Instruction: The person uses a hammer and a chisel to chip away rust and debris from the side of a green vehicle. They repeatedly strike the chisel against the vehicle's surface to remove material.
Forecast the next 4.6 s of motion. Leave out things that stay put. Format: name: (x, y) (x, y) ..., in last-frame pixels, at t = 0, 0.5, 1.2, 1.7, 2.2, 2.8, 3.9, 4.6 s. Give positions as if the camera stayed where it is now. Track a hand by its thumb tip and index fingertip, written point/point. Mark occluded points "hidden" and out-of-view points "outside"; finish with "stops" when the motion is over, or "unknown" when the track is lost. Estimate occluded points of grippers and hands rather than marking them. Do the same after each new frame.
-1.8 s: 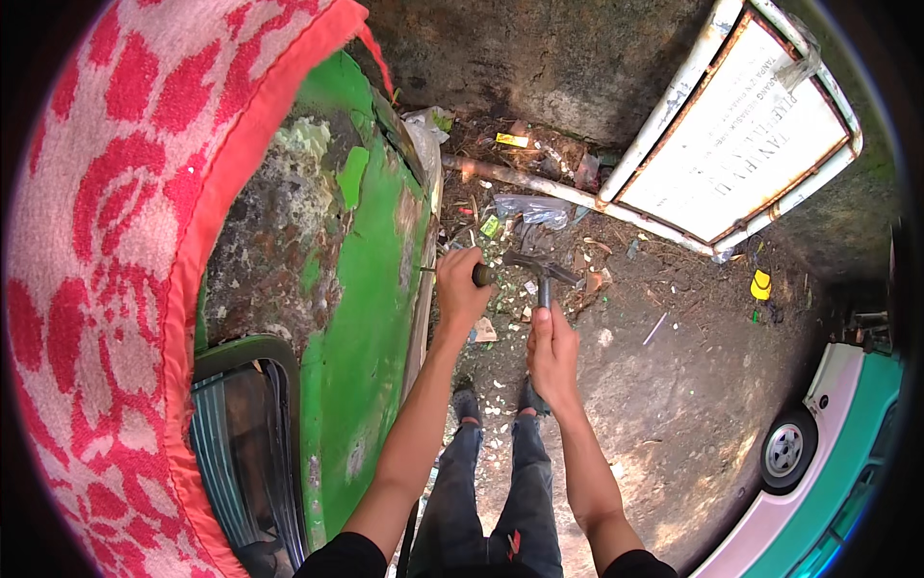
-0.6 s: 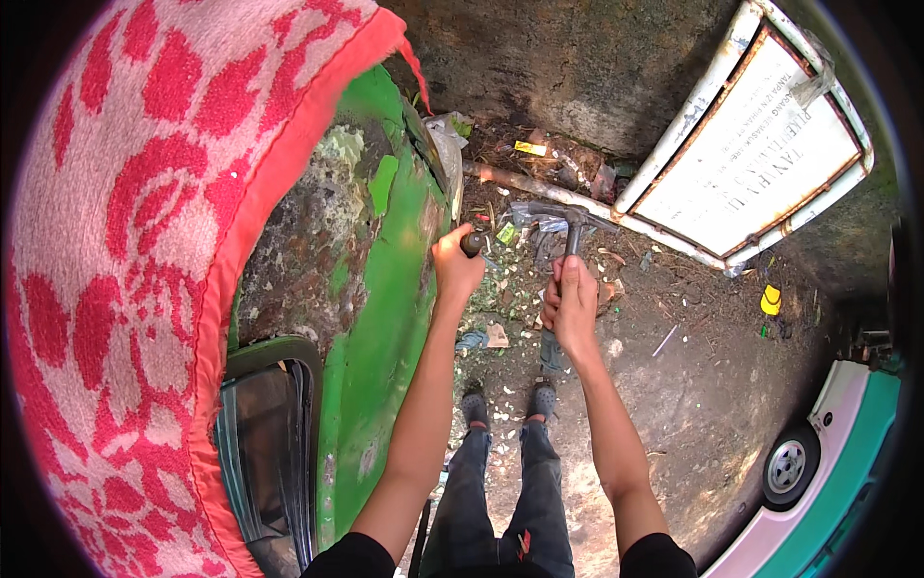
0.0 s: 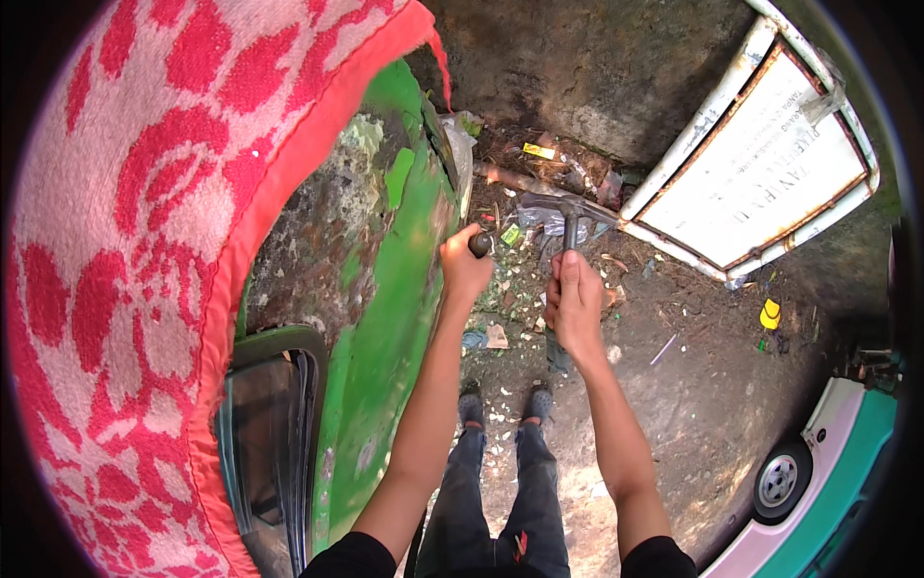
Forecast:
metal claw hammer: (570, 238) (544, 252) (577, 271) (566, 282) (568, 293) (583, 262) (595, 288) (555, 278)
dark-handled chisel: (475, 246) (482, 252) (497, 272) (499, 270) (501, 268) (494, 260) stops
left hand: (480, 249)/(477, 242) (487, 259)/(487, 246) (503, 276)/(503, 268) (502, 272)/(502, 264) (504, 270)/(503, 263) (499, 266)/(496, 258) stops
right hand: (566, 253)/(548, 283) (549, 260)/(550, 288) (579, 281)/(566, 308) (569, 293)/(555, 321) (572, 306)/(560, 333) (582, 275)/(565, 308) (580, 295)/(557, 314) (556, 287)/(550, 311)

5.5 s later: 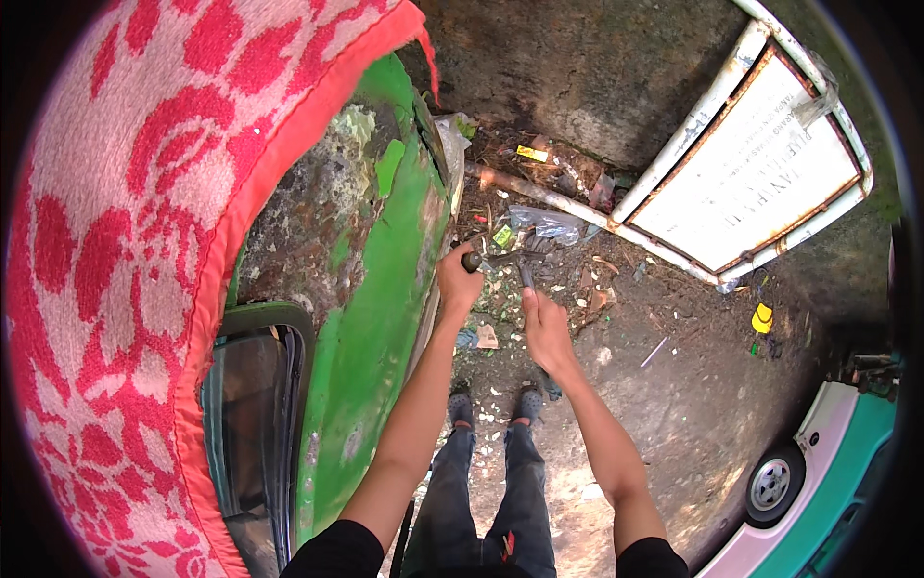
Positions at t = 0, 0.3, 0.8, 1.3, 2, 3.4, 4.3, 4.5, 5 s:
metal claw hammer: (525, 279) (549, 281) (548, 285) (565, 305) (570, 303) (566, 320) (583, 327) (575, 315) (564, 318)
dark-handled chisel: (466, 262) (485, 282) (485, 268) (482, 270) (487, 276) (493, 282) (493, 280) (489, 278) (482, 285)
left hand: (474, 270)/(470, 263) (493, 286)/(492, 277) (491, 271)/(491, 264) (488, 273)/(485, 264) (495, 278)/(493, 268) (503, 287)/(500, 273) (499, 285)/(499, 270) (494, 281)/(494, 269) (490, 286)/(488, 277)
right hand: (529, 290)/(530, 312) (550, 291)/(541, 318) (551, 297)/(536, 325) (555, 312)/(536, 328) (567, 312)/(545, 335) (563, 327)/(545, 348) (574, 330)/(550, 344) (571, 327)/(549, 344) (561, 326)/(541, 346)

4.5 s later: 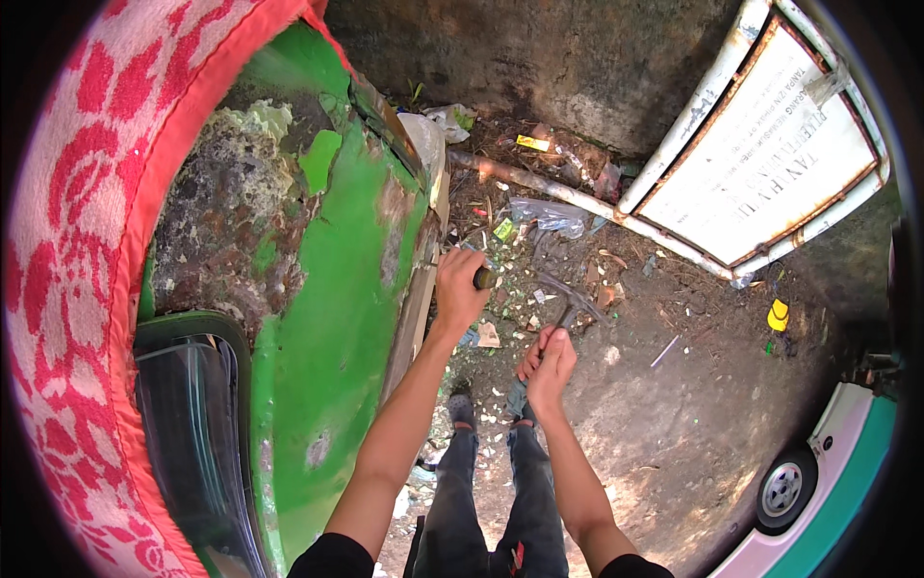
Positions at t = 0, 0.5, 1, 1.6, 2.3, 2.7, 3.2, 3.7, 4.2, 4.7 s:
metal claw hammer: (567, 318) (554, 320) (546, 339) (519, 346) (519, 328) (506, 299) (531, 301) (535, 292) (500, 301) (531, 304)
dark-handled chisel: (475, 276) (467, 284) (462, 291) (460, 292) (461, 278) (456, 270) stops
left hand: (481, 279)/(480, 267) (476, 285)/(472, 276) (471, 294)/(469, 285) (474, 297)/(468, 286) (471, 279)/(466, 272) (466, 272)/(461, 264) (462, 268)/(458, 258) stops
right hand: (561, 331)/(538, 349) (550, 330)/(529, 351) (542, 351)/(521, 373) (512, 360)/(495, 382) (511, 339)/(503, 350) (506, 322)/(505, 340) (519, 314)/(505, 333) (520, 306)/(510, 322) (507, 316)/(506, 333) (524, 317)/(517, 334)

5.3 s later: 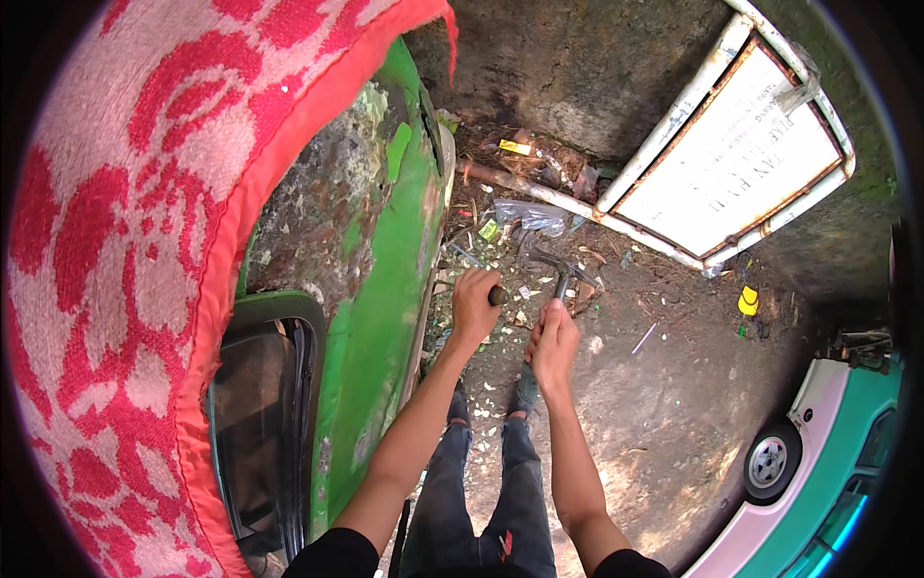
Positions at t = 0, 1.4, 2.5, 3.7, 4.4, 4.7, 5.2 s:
metal claw hammer: (560, 288) (518, 303) (553, 286) (550, 296) (553, 291) (526, 276) (565, 282)
dark-handled chisel: (488, 293) (475, 266) (463, 276) (478, 266) (481, 255) (475, 250) (479, 259)
left hand: (493, 294)/(494, 287) (481, 271)/(480, 261) (467, 277)/(465, 270) (482, 266)/(481, 260) (488, 258)/(484, 251) (479, 252)/(478, 246) (484, 261)/(484, 253)
right hand: (559, 299)/(542, 325) (519, 317)/(518, 320) (545, 298)/(538, 305) (546, 308)/(538, 333) (550, 305)/(541, 329) (534, 288)/(529, 312) (548, 295)/(533, 312)

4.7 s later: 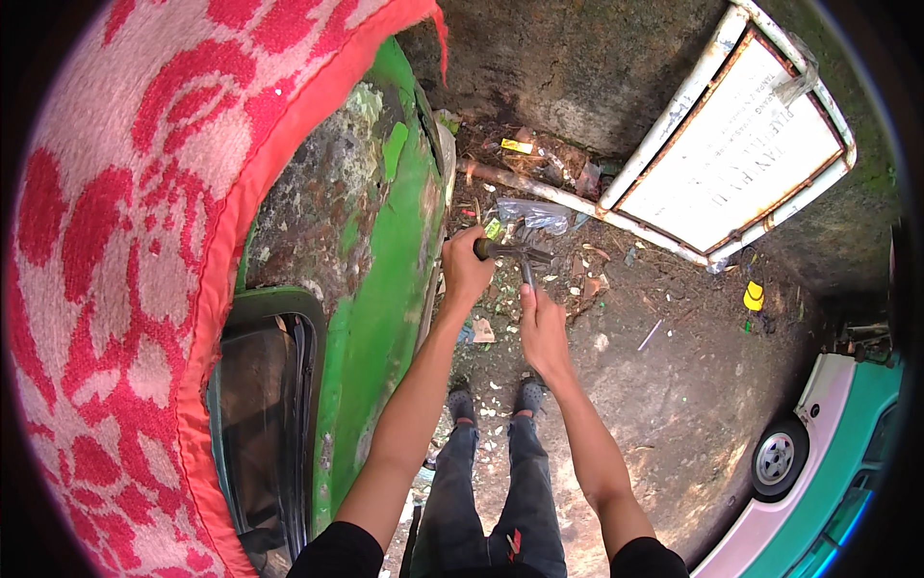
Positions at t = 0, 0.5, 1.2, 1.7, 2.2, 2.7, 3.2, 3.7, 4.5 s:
metal claw hammer: (527, 275) (566, 279) (567, 284) (589, 280) (557, 308) (559, 302) (561, 307) (569, 295) (555, 307)
dark-handled chisel: (476, 250) (481, 259) (474, 252) (485, 284) (482, 289) (480, 277) (476, 277) (470, 269) (474, 278)
left hand: (480, 251)/(479, 246) (486, 261)/(486, 252) (478, 256)/(475, 249) (488, 288)/(489, 280) (490, 287)/(488, 282) (495, 284)/(485, 272) (490, 282)/(481, 272) (476, 274)/(472, 266) (488, 282)/(480, 275)
right hand: (535, 286)/(531, 310) (549, 292)/(535, 310) (552, 287)/(540, 299) (585, 289)/(564, 313) (551, 319)/(539, 345) (551, 317)/(541, 341) (548, 316)/(541, 326) (562, 306)/(545, 328) (551, 318)/(535, 345)

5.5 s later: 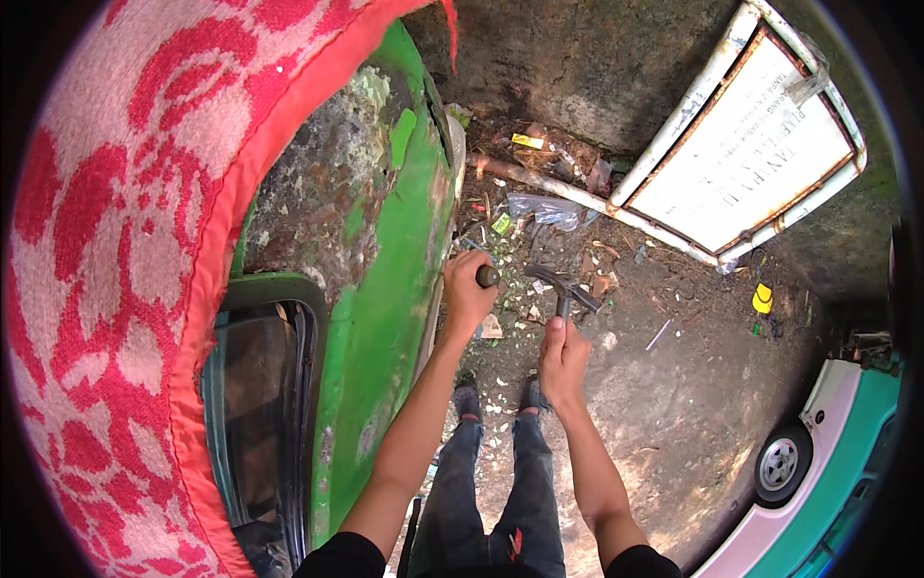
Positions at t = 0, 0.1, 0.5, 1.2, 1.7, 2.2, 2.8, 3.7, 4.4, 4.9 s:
metal claw hammer: (562, 306) (572, 305) (565, 308) (578, 301) (526, 295) (581, 302) (574, 303) (578, 313) (578, 301) (575, 300)
right hand: (554, 319)/(545, 331) (563, 317)/(549, 337) (558, 320)/(543, 342) (554, 310)/(542, 318) (538, 306)/(534, 322) (575, 312)/(558, 339) (569, 314)/(552, 339) (552, 314)/(542, 323) (570, 309)/(554, 333) (569, 312)/(553, 333)

